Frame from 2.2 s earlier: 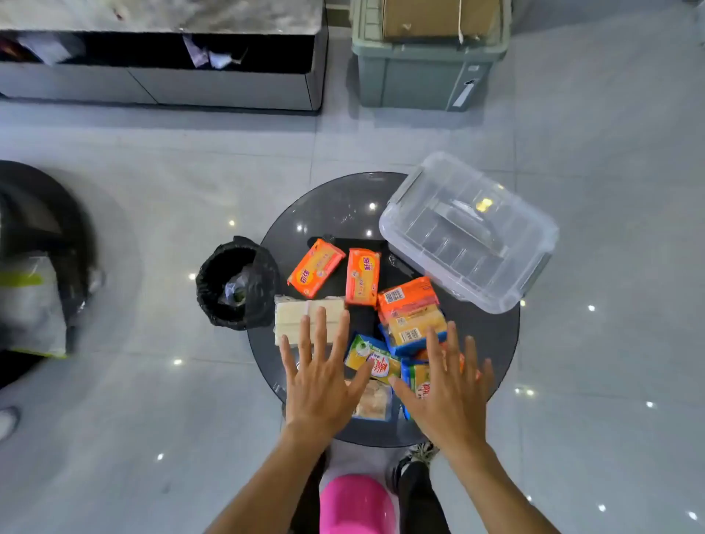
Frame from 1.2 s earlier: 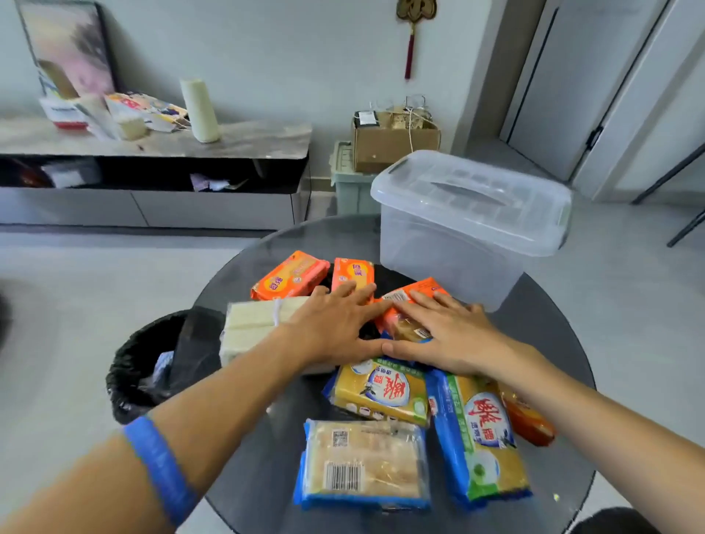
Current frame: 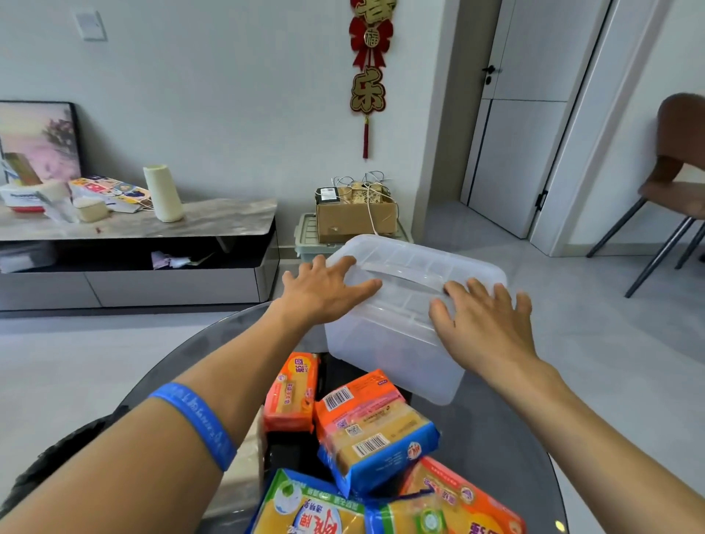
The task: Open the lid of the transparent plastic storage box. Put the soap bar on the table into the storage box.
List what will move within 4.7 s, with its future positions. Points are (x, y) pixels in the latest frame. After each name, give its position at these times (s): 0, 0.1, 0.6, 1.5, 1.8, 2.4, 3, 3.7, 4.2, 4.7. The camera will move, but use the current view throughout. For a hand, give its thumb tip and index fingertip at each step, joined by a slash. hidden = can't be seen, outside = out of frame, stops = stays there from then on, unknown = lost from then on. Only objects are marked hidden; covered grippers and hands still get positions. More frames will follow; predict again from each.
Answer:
transparent plastic storage box: (402, 328) (402, 328) (402, 328) (407, 317) (369, 278) (314, 231) (404, 268) (419, 307) (436, 314) (424, 321)
transparent box lid with handle: (413, 279) (411, 279) (406, 282) (457, 215) (527, 231) (411, 342) (415, 354) (419, 371) (414, 378) (414, 378)
left hand: (378, 281)/(353, 263) (371, 277)/(350, 261) (342, 332)/(348, 281) (394, 335)/(394, 314) (354, 301)/(362, 293) (295, 257)/(307, 247) (381, 284)/(393, 275) (399, 315)/(414, 306) (402, 323)/(421, 293) (266, 396)/(282, 362)
right hand: (439, 296)/(448, 301) (426, 307)/(439, 316) (406, 319)/(429, 315) (489, 259)/(511, 264) (562, 275)/(587, 282) (413, 388)/(429, 378) (429, 386)/(435, 367) (459, 405)/(440, 387) (430, 412)/(419, 391) (452, 438)/(424, 420)

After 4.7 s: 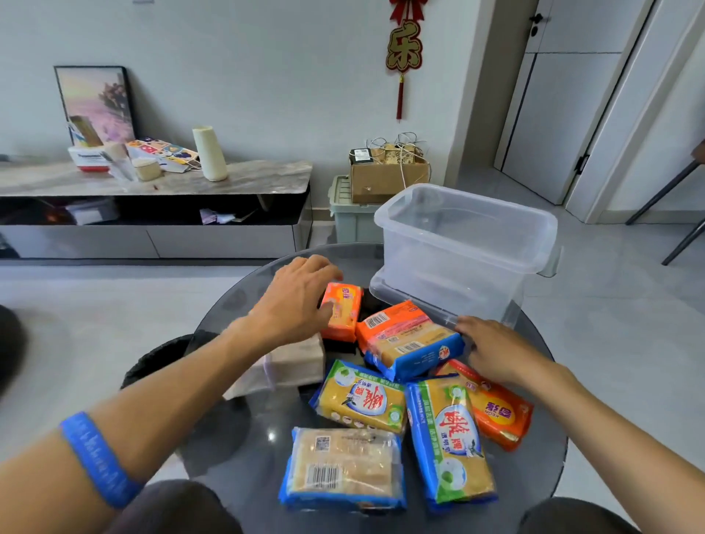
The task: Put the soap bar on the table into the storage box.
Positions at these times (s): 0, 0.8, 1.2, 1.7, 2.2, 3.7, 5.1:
yellow soap bar in blue-green wrapper: (361, 397) (370, 401) (361, 242) (438, 229) (405, 269) (399, 276) (399, 276)
yellow soap bar in blue-green wrapper: (451, 438) (439, 442) (513, 270) (481, 241) (441, 281) stops
tan soap bar in blue-edged wrapper: (344, 467) (344, 467) (344, 467) hidden hidden (363, 223) (398, 265)
soap bar in orange wrapper: (490, 404) (490, 404) (490, 404) (490, 404) (490, 404) (527, 254) (476, 298)
left hand: (327, 304)/(338, 280) (357, 424)/(376, 368) (364, 270)/(353, 221) (437, 241)/(426, 215) (411, 259)/(402, 261) (373, 242)/(329, 232) (416, 248)/(418, 241)
right hand: (475, 348)/(451, 337) (407, 441)/(441, 376) (485, 237)/(511, 221) (450, 238)/(473, 246) (453, 286)/(451, 285) (555, 294)/(519, 229) (488, 258)/(496, 265)

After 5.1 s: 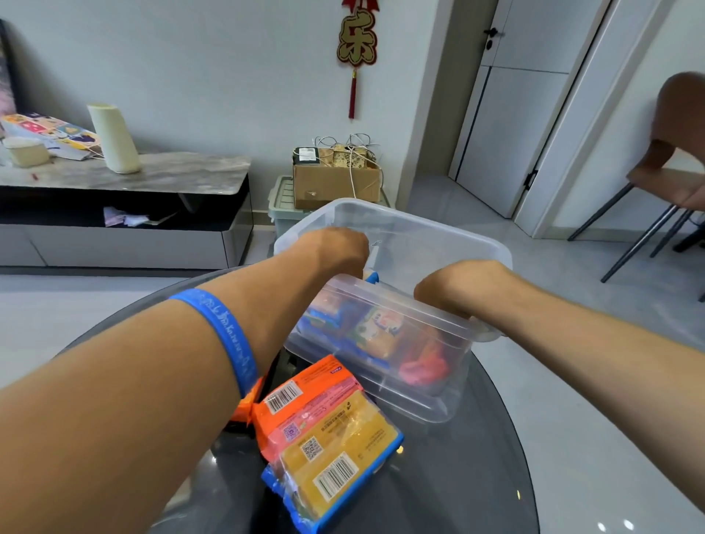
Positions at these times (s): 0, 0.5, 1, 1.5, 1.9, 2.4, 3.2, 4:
soap bar in orange wrapper: (424, 358) (429, 354) (426, 329) (417, 383) stops
soap bar in orange wrapper: (36, 440) (36, 440) (36, 440) (36, 440) (137, 370) (175, 349) (381, 229) (372, 326)
yellow soap bar in blue barcode wrapper: (335, 459) (335, 459) (335, 459) (335, 459) (322, 474) (329, 478) (438, 260) (430, 341)
left hand: (353, 280)/(356, 270) (349, 278)/(353, 268) (349, 275)/(349, 268) (270, 226)/(279, 220) (161, 377)/(161, 342) (177, 369)/(171, 334) (416, 232)/(388, 193) (295, 240)/(296, 237)
right hand: (440, 301)/(449, 314) (427, 325)/(441, 322) (417, 310)/(420, 289) (391, 284)/(389, 266) (332, 497)/(304, 452) (342, 519)/(321, 453) (481, 274)/(421, 230) (399, 293)/(380, 289)

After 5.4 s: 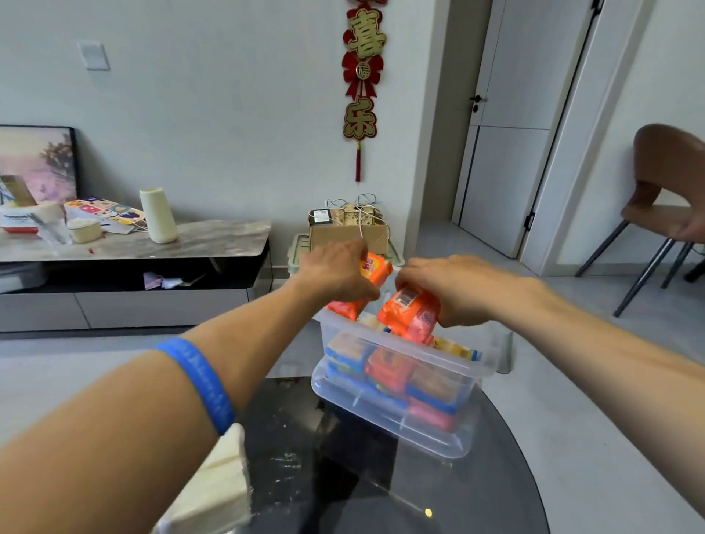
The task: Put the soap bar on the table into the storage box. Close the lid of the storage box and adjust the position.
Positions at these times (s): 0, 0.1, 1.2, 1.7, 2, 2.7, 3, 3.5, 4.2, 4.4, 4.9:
transparent plastic storage box: (405, 358) (405, 358) (394, 369) (387, 389) (387, 388) (391, 386) (390, 385) (386, 379) (258, 376) (232, 395) (297, 419)
transparent box lid with handle: (394, 407) (394, 407) (394, 407) (394, 407) (394, 407) (394, 407) (394, 407) (394, 407) (394, 407) (371, 445) (528, 409)
soap bar in orange wrapper: (361, 284) (362, 296) (323, 364) stops
soap bar in orange barcode wrapper: (410, 313) (419, 328) (441, 365) stops
tied bundle of cream soap bars: (209, 487) (209, 487) (209, 487) (194, 486) (196, 483) (393, 334) (404, 352) (276, 421) stops
left hand: (375, 293)/(363, 260) (377, 304)/(367, 272) (364, 370)/(327, 364) outside/(190, 446) outside/(184, 451) (422, 352)/(381, 326) (436, 373)/(406, 354) (361, 410)/(352, 386) (213, 439)/(207, 439) (204, 444)/(177, 449) (277, 461)/(264, 459)
right hand: (439, 313)/(405, 296) (446, 325)/(414, 315) (398, 384)/(428, 390) (399, 400)/(439, 417) (440, 401)/(461, 426) (442, 399)/(466, 429) (437, 402)/(467, 425) (447, 432)/(458, 426) (369, 461)/(405, 398) (389, 512)/(389, 477) (500, 449)/(516, 440)

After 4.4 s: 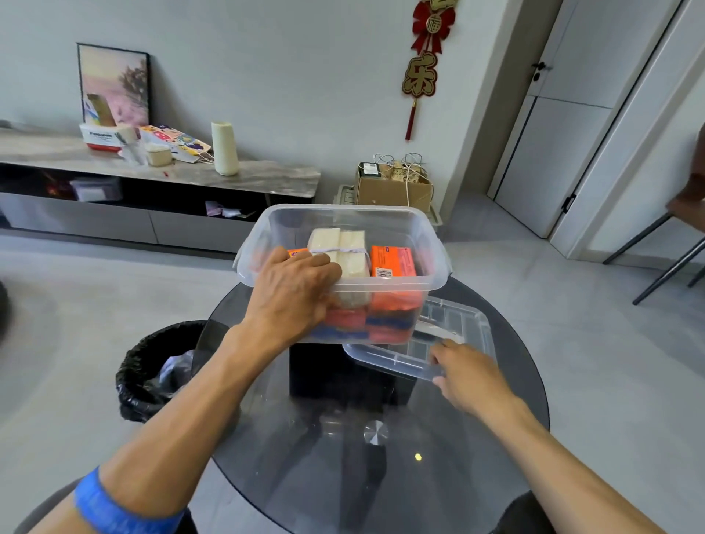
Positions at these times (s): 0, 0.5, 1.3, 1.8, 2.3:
transparent plastic storage box: (345, 272) (385, 298) (390, 306) stops
transparent box lid with handle: (421, 338) (548, 326) (396, 266) stops
left hand: (326, 299)/(319, 293) (370, 320)/(368, 313) (324, 263)/(320, 242) (328, 270)/(306, 247) (325, 269)/(320, 253)
right hand: (434, 377)/(434, 358) (523, 347)/(536, 344) (419, 289)/(412, 291) (454, 286)/(451, 293) (464, 280)/(466, 276)

